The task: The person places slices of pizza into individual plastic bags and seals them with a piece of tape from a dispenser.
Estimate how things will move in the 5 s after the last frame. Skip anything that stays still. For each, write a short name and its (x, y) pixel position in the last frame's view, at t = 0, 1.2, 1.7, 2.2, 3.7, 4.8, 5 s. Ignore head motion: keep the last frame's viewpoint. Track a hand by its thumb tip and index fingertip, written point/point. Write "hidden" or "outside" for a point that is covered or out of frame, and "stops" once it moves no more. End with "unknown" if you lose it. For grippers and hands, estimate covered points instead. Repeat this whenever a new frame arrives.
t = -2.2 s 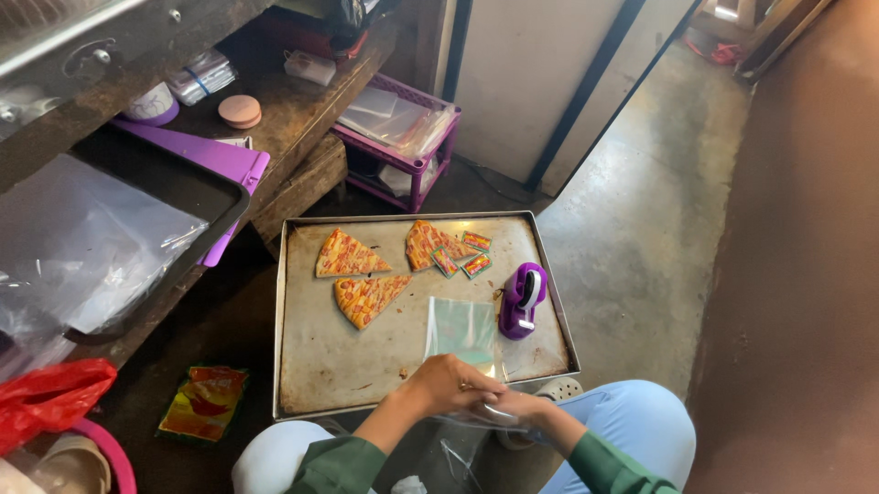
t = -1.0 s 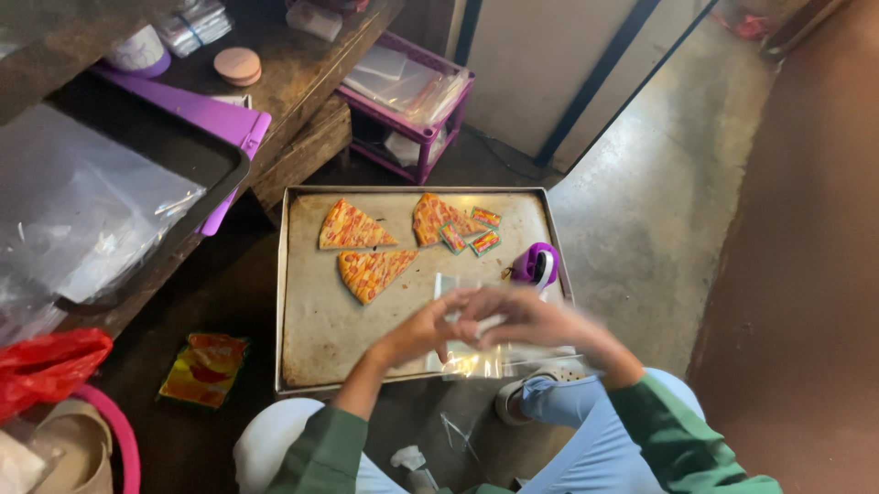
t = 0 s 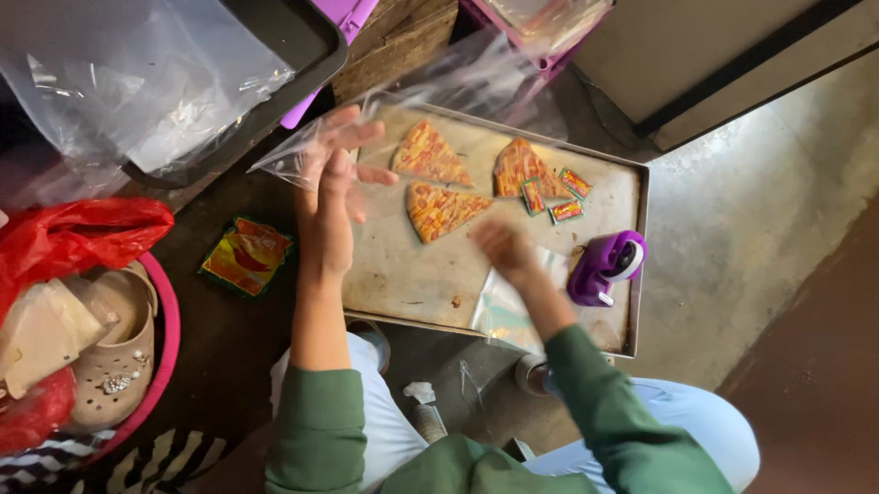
pizza slice: (441, 210) (781, 252) (775, 313) (706, 320) (629, 328) (510, 185) (507, 180)
clear plastic bag: (405, 117) (527, 171) (588, 247) (605, 259) (625, 312) (490, 170) (487, 163)
left hand: (341, 164)/(360, 124) (445, 176)/(488, 172) (504, 222)/(537, 230) (521, 236)/(549, 244) (559, 303)/(585, 263) (411, 225)/(431, 152) (413, 213)/(437, 144)
right hand: (502, 221)/(495, 221) (866, 270)/(818, 230) (862, 295)/(796, 259) (765, 275)/(701, 283) (689, 278)/(620, 283) (589, 227)/(586, 222) (539, 206)/(553, 200)

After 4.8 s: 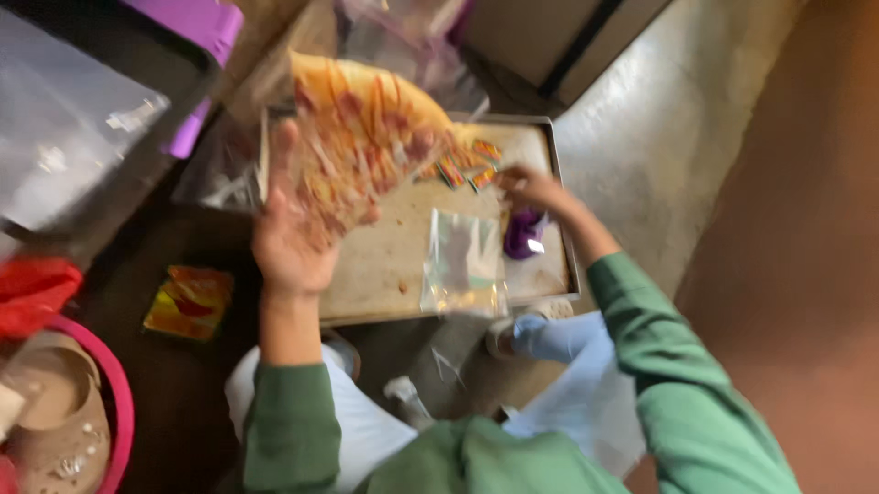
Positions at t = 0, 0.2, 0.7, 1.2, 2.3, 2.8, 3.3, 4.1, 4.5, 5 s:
pizza slice: (360, 141) (362, 144) (394, 146) (449, 179) (575, 323) (611, 346) (633, 346) (649, 308) (654, 317) (653, 319)
clear plastic bag: (350, 137) (350, 133) (381, 135) (450, 170) (582, 317) (614, 342) (633, 342) (653, 298) (660, 298) (659, 307)
sauce packet: (450, 173) (463, 171) (503, 165) (558, 157) (584, 349) (616, 372) (629, 367) hidden hidden hidden
left hand: (284, 200)/(295, 134) (285, 191)/(304, 128) (321, 183)/(336, 140) (384, 199)/(406, 159) (530, 327)/(551, 291) (579, 344)/(594, 312) (583, 343)/(587, 313) (591, 305)/(601, 305) (589, 312)/(596, 298) (620, 347)/(615, 315)
right hand: (493, 183)/(493, 181) (452, 178)/(466, 171) (458, 185)/(469, 182) (586, 145)/(585, 137) (714, 237)/(738, 253) (696, 280)/(696, 223) (641, 308)/(634, 314) (687, 307)/(688, 299) (700, 302)/(696, 267) (705, 307)/(689, 284)

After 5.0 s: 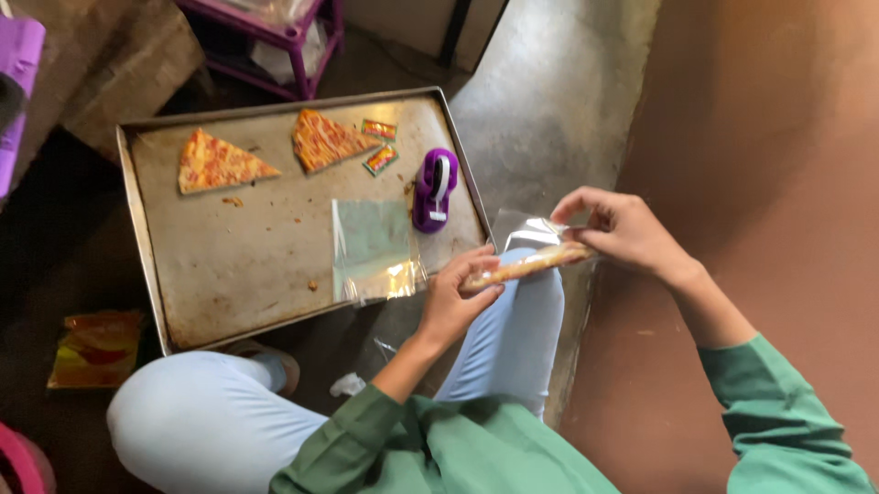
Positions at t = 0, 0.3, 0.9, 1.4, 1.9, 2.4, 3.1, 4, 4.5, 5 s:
pizza slice: (530, 265) (524, 263) (526, 266) (524, 283) (415, 249) (392, 260) (301, 258) (290, 251) (310, 244) (384, 253)
clear plastic bag: (533, 252) (526, 255) (526, 269) (530, 275) (410, 242) (386, 247) (292, 251) (272, 252) (287, 248) (380, 243)
sauce packet: hidden hidden (522, 284) (494, 304) hidden hidden hidden hidden hidden hidden
left hand: (508, 299)/(499, 270) (496, 284)/(492, 268) (467, 253)/(464, 261) (481, 297)/(507, 310) (443, 304)/(416, 248) (410, 273)/(392, 252) (302, 269)/(277, 261) (296, 269)/(263, 264) (316, 266)/(294, 254) (333, 265)/(353, 246)
right hand: (571, 243)/(553, 224) (561, 289)/(545, 220) (581, 252)/(542, 213) (550, 238)/(465, 202) (430, 229)/(431, 191) (404, 236)/(419, 199) (436, 214)/(438, 220) (405, 269)/(400, 274) (337, 278)/(335, 297) (405, 270)/(413, 256)

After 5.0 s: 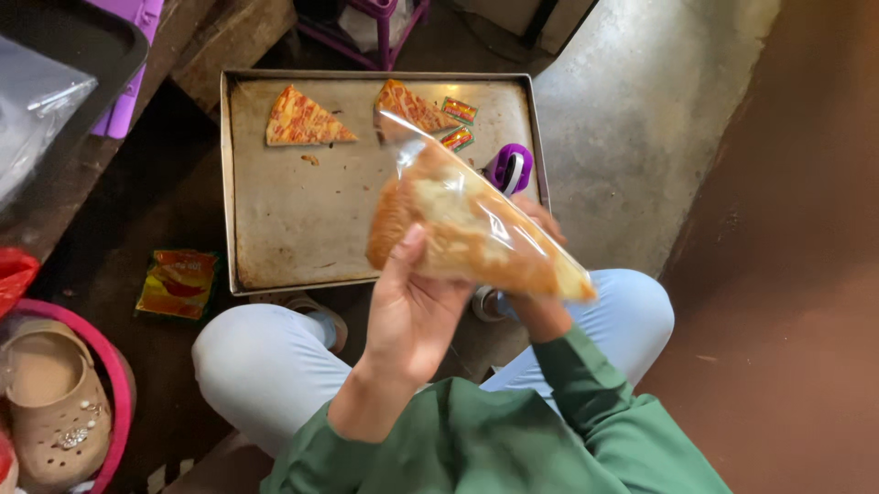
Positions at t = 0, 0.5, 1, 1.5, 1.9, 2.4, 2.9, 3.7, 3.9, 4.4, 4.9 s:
pizza slice: (467, 231) (480, 231) (503, 193) (528, 219) (546, 226) (521, 229) (608, 240) (678, 269) (676, 273) (670, 271) (669, 267)
clear plastic bag: (464, 220) (470, 221) (500, 193) (525, 222) (547, 229) (520, 232) (604, 244) (676, 265) (674, 269) (668, 263) (671, 263)
left hand: (418, 237)/(439, 219) (462, 256)/(461, 226) (502, 278)/(471, 205) (481, 253)/(462, 212) (498, 255)/(483, 251) (469, 247)/(458, 244) (549, 266)/(545, 258) (630, 251)/(615, 232) (628, 256)/(600, 247) (626, 248)/(611, 243) (637, 255)/(646, 232)
right hand: (484, 251)/(491, 237) (608, 137)/(654, 118) (513, 255)/(546, 200) (586, 211)/(622, 174) (620, 211)/(679, 167) (605, 210)/(652, 152) (699, 215)/(760, 178) (747, 269)/(749, 268) (731, 273)/(749, 266) (727, 265)/(738, 262) (737, 259)/(741, 254)

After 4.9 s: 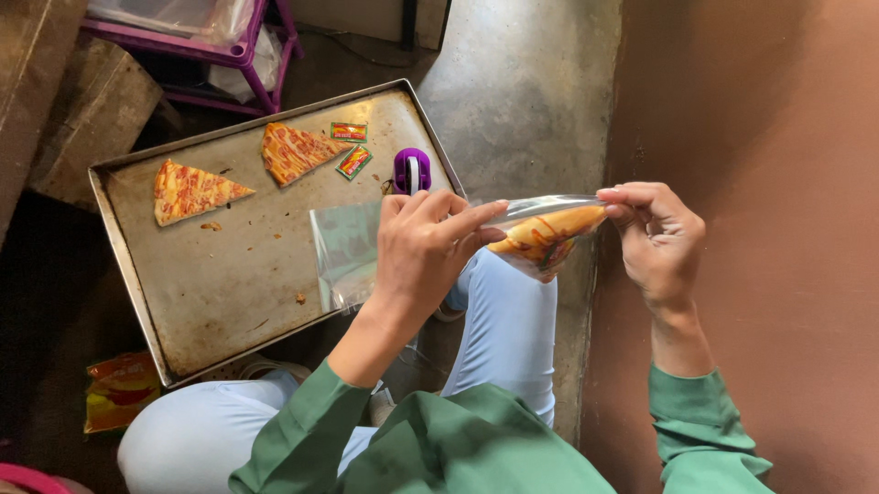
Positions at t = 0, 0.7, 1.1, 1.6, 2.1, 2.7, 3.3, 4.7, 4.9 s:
pizza slice: (544, 236) (529, 259) (523, 249) (551, 253) (535, 264) (524, 259) (498, 316) (436, 387) (427, 354)
clear plastic bag: (544, 232) (529, 259) (523, 249) (551, 253) (535, 264) (519, 259) (496, 311) (435, 382) (426, 350)
sauce packet: (555, 255) (538, 278) (530, 269) hidden hidden hidden hidden hidden hidden
left hand: (504, 237)/(502, 214) (508, 231)/(498, 236) (511, 223)/(492, 223) (519, 272)/(503, 271) (502, 295)/(489, 293) (481, 273)/(469, 261) (486, 287)/(495, 285) (439, 341)/(456, 320) (428, 316)/(432, 295)
right hand: (605, 208)/(608, 202) (573, 242)/(580, 222) (577, 230)/(579, 229) (590, 267)/(594, 271) (575, 301)/(592, 304) (544, 317)/(566, 315) (461, 301)/(462, 207) (458, 345)/(443, 320) (440, 317)/(429, 260)

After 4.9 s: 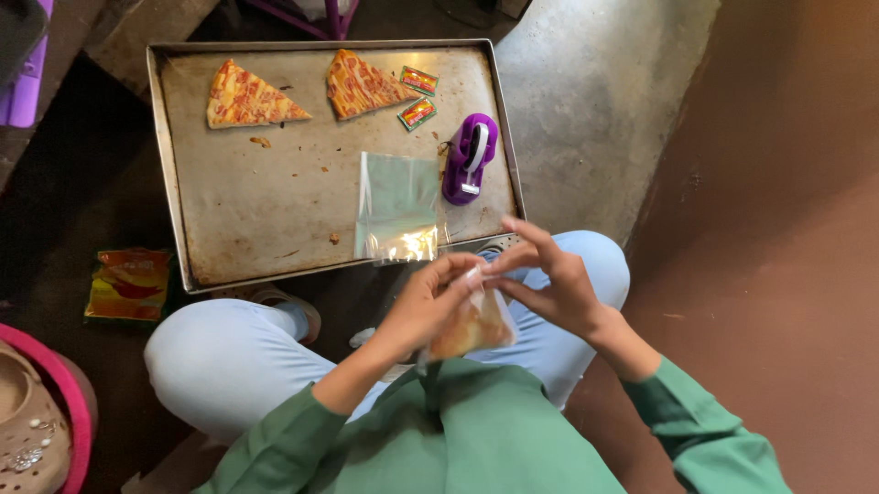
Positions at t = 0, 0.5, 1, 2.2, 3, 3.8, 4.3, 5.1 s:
pizza slice: (471, 322) (412, 207) (388, 196) (380, 190) (387, 194) (391, 204) stops
clear plastic bag: (471, 318) (409, 202) (385, 192) (378, 185) (385, 190) (391, 198) stops
purple tape dispenser: (470, 159) (470, 159) (460, 163) (454, 157) (430, 135) stops
left hand: (479, 286)/(484, 265) (406, 182)/(408, 164) (370, 168)/(375, 150) (356, 163)/(358, 145) (366, 167)/(368, 151) (385, 176)/(388, 152) (389, 180)/(394, 160) (386, 183)/(396, 164)
right hand: (495, 290)/(504, 230) (467, 177)/(497, 174) (478, 201)/(502, 194) (502, 210)/(521, 207) (490, 227)/(520, 221) (400, 176)/(429, 155) (417, 192)/(450, 148) (398, 199)/(421, 149)

